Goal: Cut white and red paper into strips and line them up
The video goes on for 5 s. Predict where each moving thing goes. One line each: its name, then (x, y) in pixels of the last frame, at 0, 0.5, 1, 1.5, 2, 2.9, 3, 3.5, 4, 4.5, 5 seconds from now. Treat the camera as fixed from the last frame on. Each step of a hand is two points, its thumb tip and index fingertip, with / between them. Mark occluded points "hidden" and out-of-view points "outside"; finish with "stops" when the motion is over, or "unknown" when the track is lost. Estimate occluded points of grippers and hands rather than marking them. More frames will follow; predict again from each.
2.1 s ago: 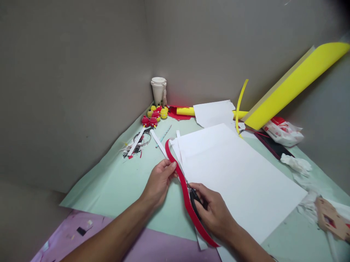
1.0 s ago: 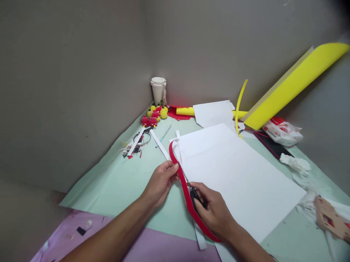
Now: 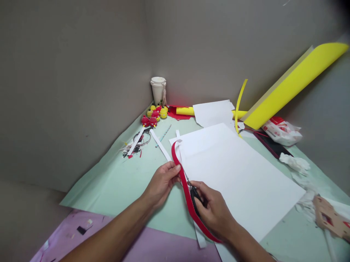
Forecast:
black-handled scissors: (191, 190) (192, 190) (196, 184) (194, 186) (194, 187) (201, 180) (203, 177) (229, 174) (204, 181) (213, 177) (202, 185)
red paper strip with white back: (186, 189) (186, 191) (188, 192) (188, 192) (185, 193) (183, 191) (180, 190) (189, 177) (186, 180) (194, 171) (190, 171)
left hand: (182, 166)/(183, 169) (184, 167)/(185, 171) (182, 166)/(182, 168) (182, 170)/(182, 164) (180, 164)/(181, 165) (187, 174)/(190, 166) (188, 175)/(192, 167) (190, 186)/(196, 187) (185, 180)/(179, 181) (191, 184)/(190, 181) (186, 148)/(187, 152)
right hand: (195, 198)/(187, 187) (195, 199)/(187, 186) (195, 189)/(190, 178) (191, 198)/(188, 177) (192, 194)/(188, 179) (201, 181)/(197, 170) (206, 180)/(201, 167) (222, 175)/(223, 169) (196, 185)/(195, 182) (205, 177)/(205, 181) (196, 191)/(192, 189)

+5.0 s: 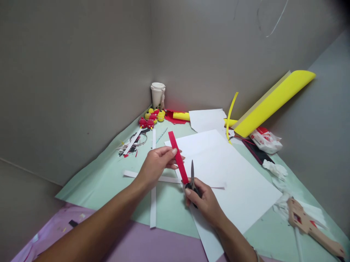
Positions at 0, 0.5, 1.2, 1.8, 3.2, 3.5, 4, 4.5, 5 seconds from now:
black-handled scissors: (192, 184) (189, 193) (187, 204) (187, 199) (196, 180) (195, 182) (194, 176) (195, 175) (192, 176)
red paper strip with white back: (183, 171) (174, 170) (171, 173) (167, 183) (173, 186) (177, 186) (178, 185) (181, 184) (181, 187)
left hand: (180, 149)/(181, 154) (168, 147)/(170, 149) (166, 148)/(169, 149) (168, 150)/(172, 151) (179, 159)/(177, 158) (179, 158)/(176, 161) (180, 159)/(176, 162) (181, 159)/(177, 162) (180, 159)/(180, 160)
right hand: (186, 189)/(183, 188) (187, 201)/(178, 196) (190, 213)/(177, 212) (187, 206)/(175, 203) (192, 184)/(189, 176) (190, 185)/(186, 179) (191, 183)/(190, 170) (184, 189)/(195, 165) (181, 193)/(188, 167)

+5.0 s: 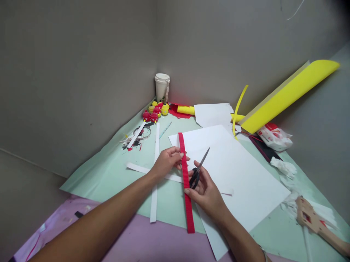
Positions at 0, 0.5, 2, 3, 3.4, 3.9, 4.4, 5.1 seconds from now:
black-handled scissors: (197, 171) (201, 169) (190, 179) (191, 177) (195, 172) (188, 177) stops
red paper strip with white back: (186, 182) (189, 179) (183, 166) (183, 166) (180, 167) (183, 168) stops
left hand: (186, 154)/(186, 154) (192, 166)/(189, 164) (184, 151)/(183, 155) stops
right hand: (187, 187)/(194, 162) (189, 183)/(198, 160) (189, 184)/(186, 173) (190, 183)/(188, 171) (194, 176)/(193, 166) (188, 186)/(186, 172) stops

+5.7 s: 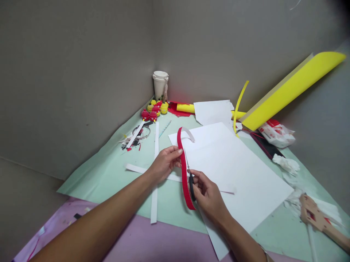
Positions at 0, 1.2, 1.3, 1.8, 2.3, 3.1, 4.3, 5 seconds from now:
black-handled scissors: (190, 178) (190, 177) (190, 177) (191, 177) (192, 176) (197, 170) (203, 167) (223, 165)
red paper strip with white back: (184, 167) (185, 167) (185, 168) (185, 168) (185, 168) (186, 168) (193, 174) (206, 167)
left hand: (185, 151)/(183, 154) (185, 150)/(183, 155) (185, 151)/(183, 155) (185, 151)/(183, 155) (185, 152)/(183, 155) (188, 155)/(187, 155) (189, 170)/(188, 165) (186, 180)/(184, 176)
right hand: (191, 185)/(187, 173) (191, 185)/(187, 173) (192, 185)/(187, 173) (192, 185)/(187, 172) (193, 184)/(188, 172) (199, 176)/(197, 164) (193, 177)/(203, 160) (210, 169)/(225, 160)

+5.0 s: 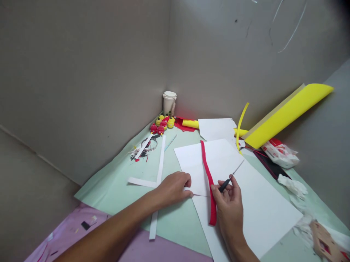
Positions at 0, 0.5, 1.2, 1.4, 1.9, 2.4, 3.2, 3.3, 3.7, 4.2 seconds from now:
black-handled scissors: (227, 181) (227, 180) (224, 181) (217, 180) (209, 181) (209, 181) (210, 181) (208, 182) (204, 184) (204, 184)
red paper strip with white back: (211, 182) (211, 182) (205, 182) (201, 179) (203, 178) (201, 180) (200, 181) (200, 180) stops
red paper strip with white back: (185, 190) (177, 158) (189, 189) (204, 193) (206, 191) (194, 197) stops
red paper strip with white back: (159, 180) (159, 180) (159, 180) (159, 180) (159, 180) (159, 196) (181, 200) (196, 201) stops
left hand: (191, 195)/(189, 190) (182, 159)/(179, 160) (191, 150)/(193, 152) (198, 155)/(199, 156) (199, 157)/(198, 156) (169, 159)/(162, 155) (183, 157)/(182, 152) (188, 158)/(187, 155) (190, 158)/(188, 156) (191, 159)/(190, 158)
right hand: (215, 184)/(230, 177) (215, 181)/(229, 176) (211, 185)/(220, 174) (206, 187)/(213, 174) (203, 187)/(206, 177) stops

